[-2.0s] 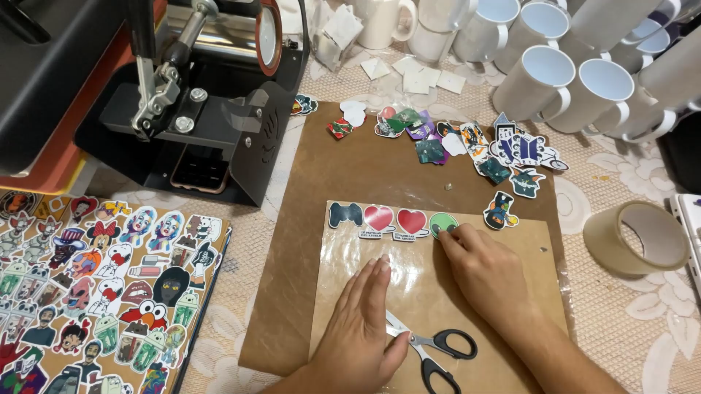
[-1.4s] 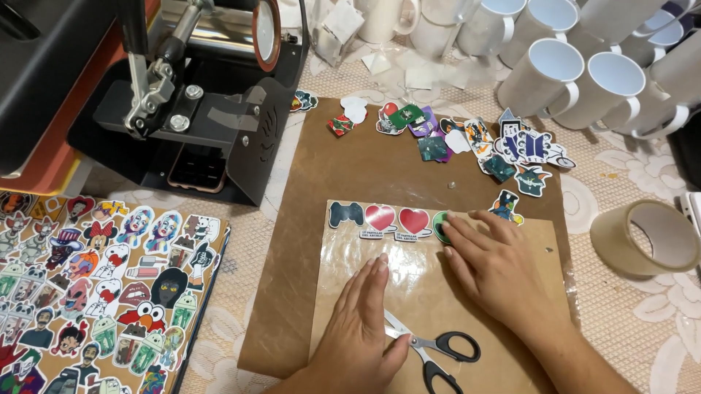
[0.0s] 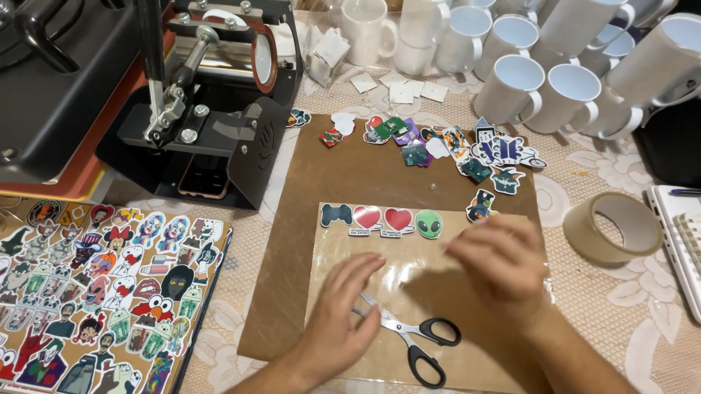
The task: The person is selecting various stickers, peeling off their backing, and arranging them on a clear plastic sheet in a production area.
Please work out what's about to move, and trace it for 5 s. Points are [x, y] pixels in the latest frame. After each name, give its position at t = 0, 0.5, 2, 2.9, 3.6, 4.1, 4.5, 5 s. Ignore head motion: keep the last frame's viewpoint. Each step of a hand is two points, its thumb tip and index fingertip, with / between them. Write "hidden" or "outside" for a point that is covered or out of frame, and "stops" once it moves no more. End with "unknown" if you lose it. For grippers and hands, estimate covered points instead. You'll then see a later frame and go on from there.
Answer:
red-haired clown sticker: [343, 123] [348, 123] [458, 294] [457, 334] [447, 319] [489, 193] [466, 221] [457, 223]
left hand: [377, 305]/[385, 260] [354, 146]/[346, 147] [439, 327]/[435, 320] [444, 363]/[445, 362] [429, 314]/[431, 313] [455, 294]/[445, 234] [440, 301]/[437, 236] [447, 295]/[448, 237]
right hand: [460, 249]/[447, 246] [512, 221]/[515, 203] [467, 337]/[480, 306] [471, 345]/[452, 331] [449, 316]/[451, 294] [498, 192]/[500, 187] [477, 225]/[474, 221] [464, 227]/[474, 213]

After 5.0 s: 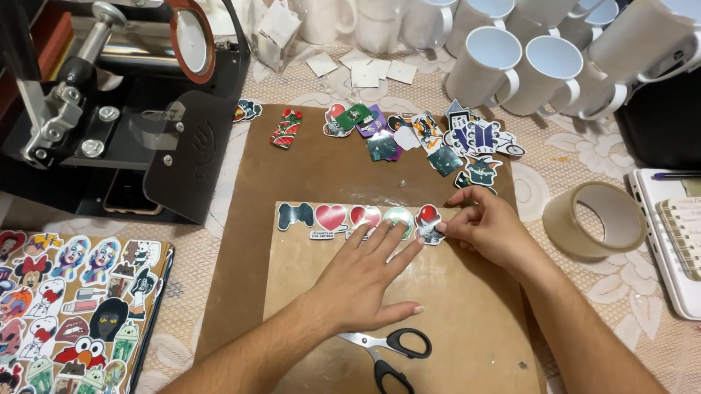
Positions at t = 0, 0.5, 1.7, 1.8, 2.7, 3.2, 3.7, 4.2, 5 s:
strip of clear tape: hidden hidden hidden hidden [143, 140] [235, 194] [422, 292] [431, 288] [407, 330]
left hand: [421, 308]/[420, 241] [421, 311]/[420, 241] [420, 313]/[417, 243] [413, 313]/[418, 238] [141, 135]/[132, 149] [235, 192]/[231, 195] [408, 310]/[394, 313] [401, 305]/[400, 305] [378, 358]/[392, 359]
right hand: [439, 226]/[449, 209] [437, 231]/[435, 211] [426, 238]/[428, 227] [429, 239]/[430, 235] [429, 232]/[440, 239] [438, 220]/[431, 193] [497, 339]/[444, 259] [461, 287]/[467, 272] [422, 322]/[419, 319]

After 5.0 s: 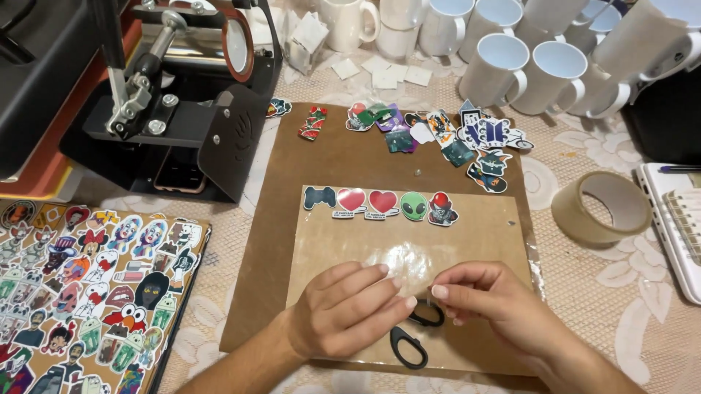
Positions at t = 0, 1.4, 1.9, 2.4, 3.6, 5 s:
strip of clear tape: [422, 292] [412, 287] [410, 290] [414, 296] [411, 291] [403, 295]
left hand: [396, 303]/[408, 303] [393, 291]/[386, 240] [398, 290]/[399, 274] [398, 290]/[400, 284] [403, 298]/[401, 290] [406, 304]/[407, 283]
right hand: [435, 293]/[432, 293] [426, 315]/[430, 277] [423, 301]/[424, 285] [431, 295]/[437, 295] [423, 312]/[425, 282] [422, 299]/[420, 298]

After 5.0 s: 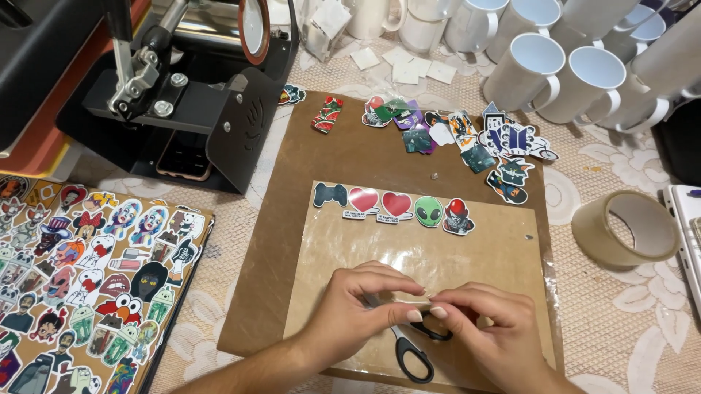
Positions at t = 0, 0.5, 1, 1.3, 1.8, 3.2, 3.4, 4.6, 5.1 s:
black-handled scissors: [404, 334] [404, 334] [404, 334] [404, 334] [397, 323] [450, 324] [452, 317] [423, 301] [403, 323]
strip of clear tape: [416, 302] [425, 300] [425, 307] [423, 301] [411, 268] [428, 296] [435, 298] [424, 273] hidden
left hand: [420, 313]/[422, 290] [423, 308]/[422, 292] [429, 320]/[424, 296] [421, 306]/[422, 285] [409, 288]/[414, 263] [419, 284]/[425, 272] [423, 295]/[432, 286] [419, 290]/[423, 271] [372, 316]/[365, 288]
right hand: [436, 308]/[433, 306] [433, 305]/[432, 311] [435, 306]/[431, 324] [431, 309]/[429, 324] [428, 353]/[400, 309] [411, 345]/[425, 331] [415, 328]/[434, 329] [420, 314]/[433, 303] [463, 204]/[448, 195]

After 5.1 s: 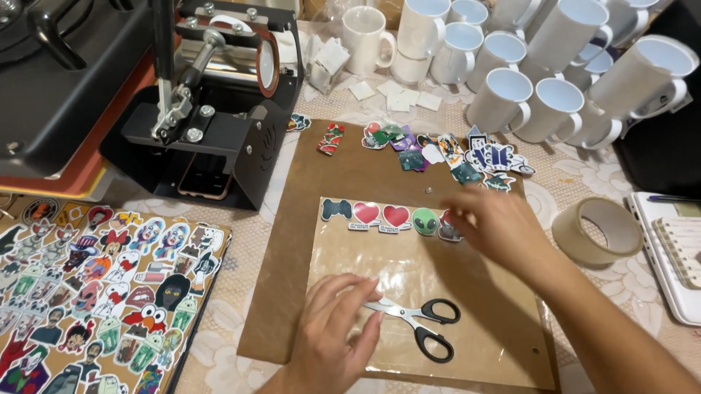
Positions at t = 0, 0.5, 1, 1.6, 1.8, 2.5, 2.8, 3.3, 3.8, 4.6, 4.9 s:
red-haired clown sticker: [372, 136] [365, 133] [362, 136] [370, 133] [366, 127] [378, 259] [370, 270] [392, 291] [402, 299] [480, 216] [532, 213]
left hand: [380, 311]/[374, 283] [376, 336]/[386, 310] [380, 316]/[379, 306] [358, 308]/[366, 288] [351, 306]/[357, 283] [358, 313]/[346, 312] [374, 325]/[372, 332] [387, 380]/[394, 339] [388, 346]/[389, 356] [381, 332]/[353, 309] [389, 327]/[377, 292]
right hand: [454, 213]/[441, 207] [368, 149]/[371, 136] [369, 146]/[365, 132] [373, 137]/[381, 131] [375, 116]/[382, 124] [408, 270]/[398, 267] [408, 285]/[397, 280] [414, 275]/[420, 304] [411, 284]/[410, 311] [503, 247]/[496, 245] [551, 237]/[553, 227]

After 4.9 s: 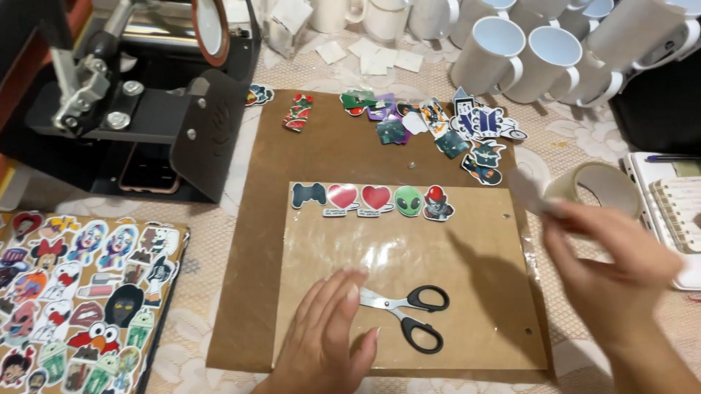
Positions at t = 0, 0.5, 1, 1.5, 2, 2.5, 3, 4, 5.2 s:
black-handled scissors: [399, 306] [399, 306] [399, 306] [399, 306] [399, 306] [399, 306] [392, 309] [445, 272] [441, 284]
red-haired clown sticker: [528, 192] [470, 206] [466, 198] [465, 200] [465, 205] [461, 207] [471, 214] stops
strip of clear tape: hidden hidden hidden hidden hidden hidden hidden [398, 278] [395, 301]
left hand: [373, 326]/[354, 296] [375, 323]/[350, 271] [373, 331]/[351, 276] [374, 331]/[352, 275] [373, 333]/[353, 276] [375, 328]/[353, 274] [361, 322]/[358, 267] [371, 305]/[390, 278] [391, 309]/[392, 292]
right hand: [548, 216]/[552, 204] [480, 235]/[468, 223] [478, 227]/[463, 214] [477, 230]/[462, 219] [504, 199]/[505, 184] [469, 218]/[457, 199] [424, 337]/[396, 302] [411, 297]/[429, 286] [406, 307]/[420, 302]

